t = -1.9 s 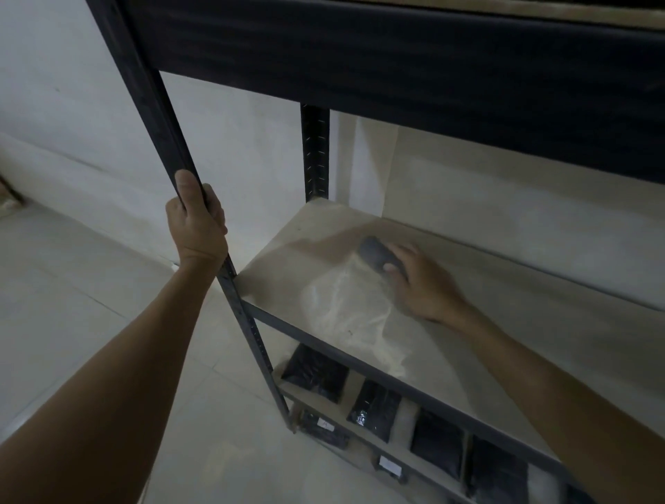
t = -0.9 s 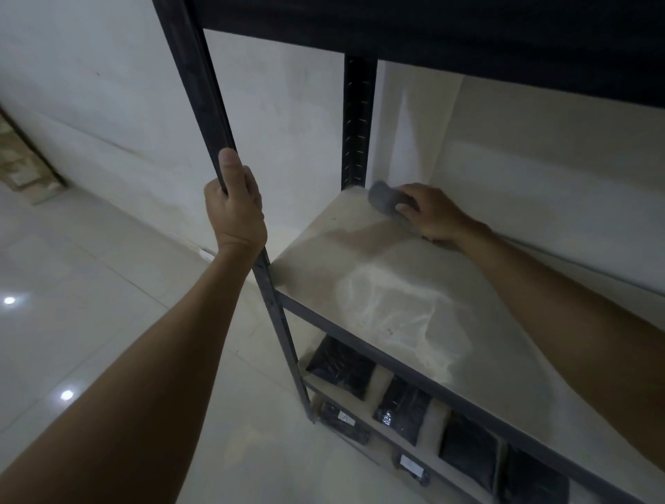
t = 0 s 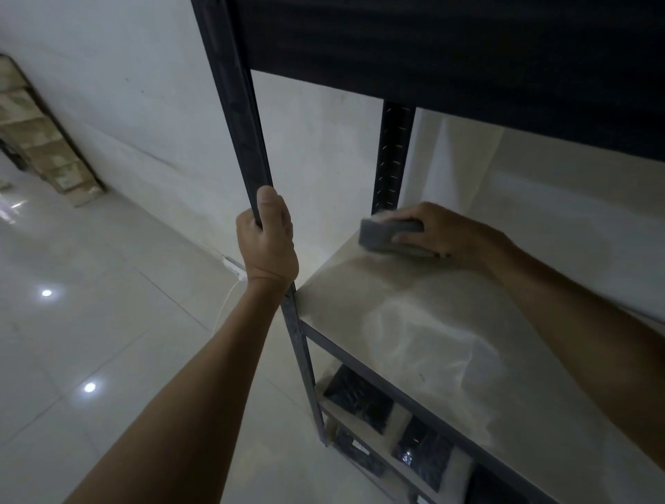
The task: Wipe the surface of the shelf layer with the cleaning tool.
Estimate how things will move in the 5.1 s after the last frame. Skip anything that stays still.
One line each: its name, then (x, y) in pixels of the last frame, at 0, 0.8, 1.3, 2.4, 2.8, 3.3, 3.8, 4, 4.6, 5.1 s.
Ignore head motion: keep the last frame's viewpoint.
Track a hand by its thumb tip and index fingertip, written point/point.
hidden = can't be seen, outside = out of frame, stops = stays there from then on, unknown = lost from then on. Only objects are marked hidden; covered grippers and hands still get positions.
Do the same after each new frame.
gray cleaning sponge: (388, 234) (376, 226) (381, 215) (361, 301) (392, 234) (408, 242) (384, 241) (360, 275) (336, 301) (334, 311)
right hand: (395, 240)/(381, 225) (385, 233)/(373, 222) (389, 224)/(381, 211) (370, 300)/(352, 290) (401, 241)/(397, 233) (420, 251)/(421, 246) (393, 248)/(390, 237) (369, 281)/(366, 273) (343, 301)/(326, 284) (342, 305)/(326, 287)

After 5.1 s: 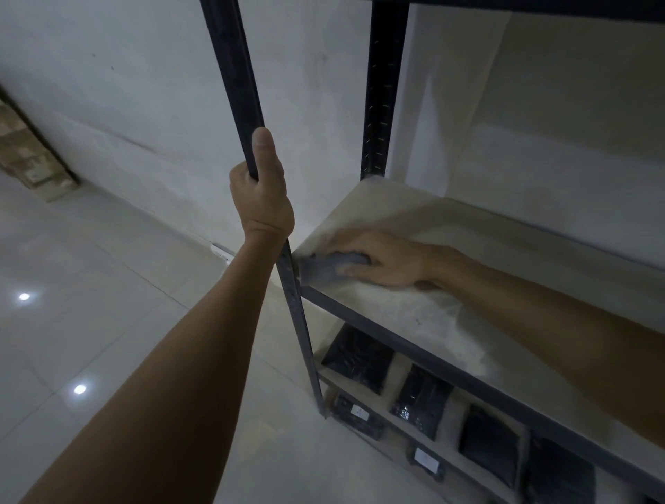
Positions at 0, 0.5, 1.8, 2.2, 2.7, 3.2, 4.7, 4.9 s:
gray cleaning sponge: (330, 267) (399, 218) (439, 284) (457, 304) (532, 262) (416, 307) (520, 245) (513, 244)
right hand: (338, 260)/(321, 246) (413, 225)/(404, 215) (450, 295)/(445, 283) (470, 317)/(469, 290) (542, 271)/(551, 240) (429, 325)/(427, 282) (521, 244)/(523, 219) (515, 245)/(521, 220)

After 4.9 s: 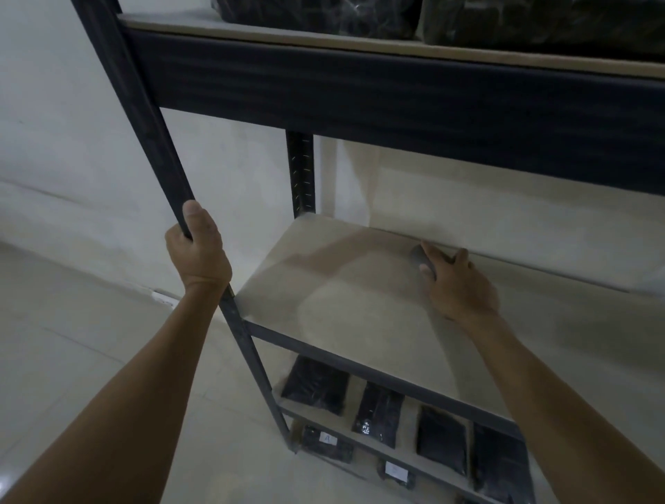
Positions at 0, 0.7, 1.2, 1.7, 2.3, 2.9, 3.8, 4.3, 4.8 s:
gray cleaning sponge: (424, 262) (375, 268) (395, 259) (274, 353) (331, 320) (310, 207) (328, 215) (339, 216) (387, 286)
left hand: (188, 199)/(212, 240) (189, 198)/(219, 237) (190, 198)/(209, 237) (188, 193)/(208, 237) (322, 308)/(335, 304) (313, 217)/(294, 195) (326, 222)/(320, 204) (336, 222)/(335, 204) (375, 291)/(392, 266)
right hand: (425, 263)/(428, 241) (382, 276)/(377, 250) (402, 265)/(402, 241) (284, 358)/(267, 324) (329, 317)/(338, 306) (489, 345)/(486, 324) (466, 352)/(474, 315) stops

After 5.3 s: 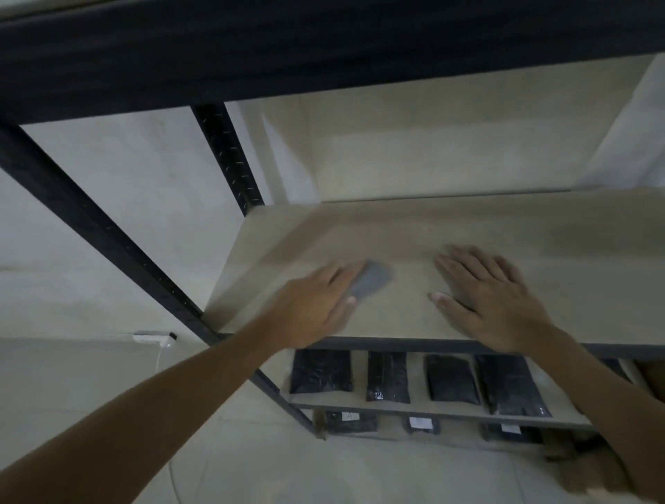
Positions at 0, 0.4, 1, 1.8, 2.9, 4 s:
gray cleaning sponge: (367, 281) (346, 253) (331, 218) (386, 194) (459, 234) (485, 263)
left hand: (351, 294)/(358, 258) (335, 267)/(338, 237) (329, 224)/(327, 199) (382, 202)/(377, 188) (454, 241)/(458, 227) (481, 270)/(486, 250)
right hand: (439, 292)/(440, 257) (439, 292)/(441, 255) (503, 285)/(495, 249) (531, 289)/(526, 252) (533, 288)/(527, 252) (591, 293)/(573, 257)

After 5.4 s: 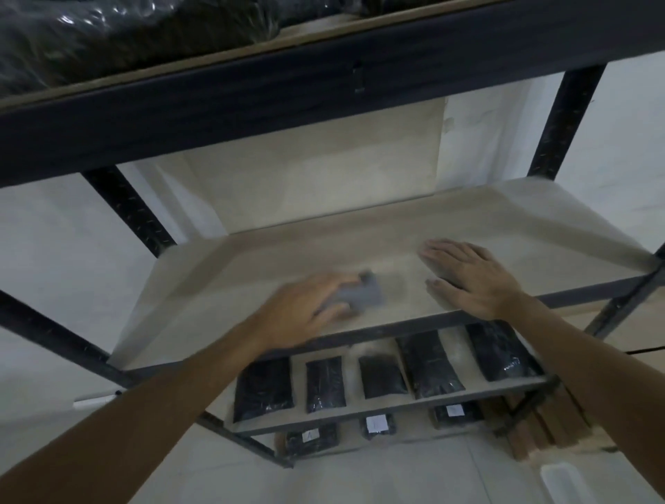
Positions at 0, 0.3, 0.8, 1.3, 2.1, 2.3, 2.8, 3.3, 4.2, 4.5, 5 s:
gray cleaning sponge: (351, 296) (356, 274) (328, 260) (313, 214) (392, 225) (381, 205) (416, 244) (416, 249) (411, 230) (440, 270) (429, 257)
left hand: (344, 303)/(356, 278) (346, 287)/(347, 265) (330, 270)/(325, 246) (317, 221)/(306, 213) (390, 237)/(382, 225) (376, 214)/(369, 205) (411, 253)/(412, 239) (407, 257)/(415, 234) (408, 237)/(415, 210) (433, 278)/(443, 251) (424, 268)/(431, 243)
right hand: (432, 278)/(423, 248) (435, 278)/(424, 250) (450, 271)/(435, 241) (486, 273)/(485, 233) (488, 270)/(484, 236) (488, 268)/(484, 234) (491, 268)/(485, 236) (489, 271)/(485, 237) (517, 275)/(499, 239) stops

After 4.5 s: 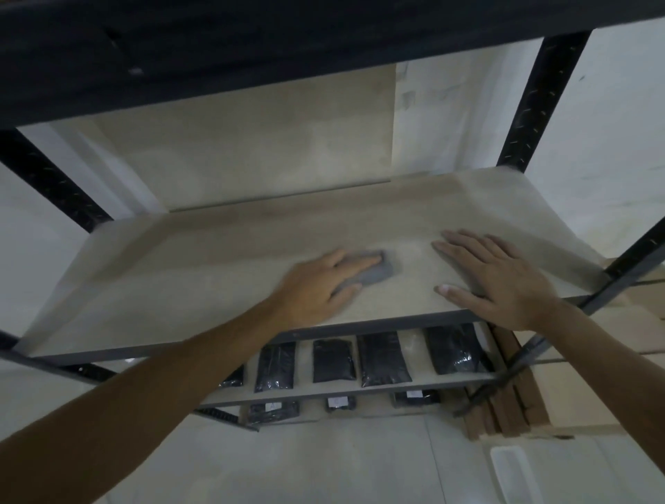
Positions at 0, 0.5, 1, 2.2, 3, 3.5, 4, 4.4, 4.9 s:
gray cleaning sponge: (367, 270) (359, 255) (337, 264) (378, 195) (404, 234) (420, 234) (437, 246) (468, 293) (380, 182)
left hand: (358, 280)/(374, 249) (351, 267)/(364, 239) (340, 273)/(345, 235) (373, 206)/(372, 181) (394, 245)/(402, 215) (423, 238)/(419, 210) (437, 251)/(439, 219) (456, 303)/(467, 265) (382, 191)/(375, 167)
right hand: (445, 282)/(440, 241) (444, 284)/(440, 243) (470, 281)/(457, 235) (487, 270)/(496, 226) (501, 261)/(496, 229) outside outside outside outside

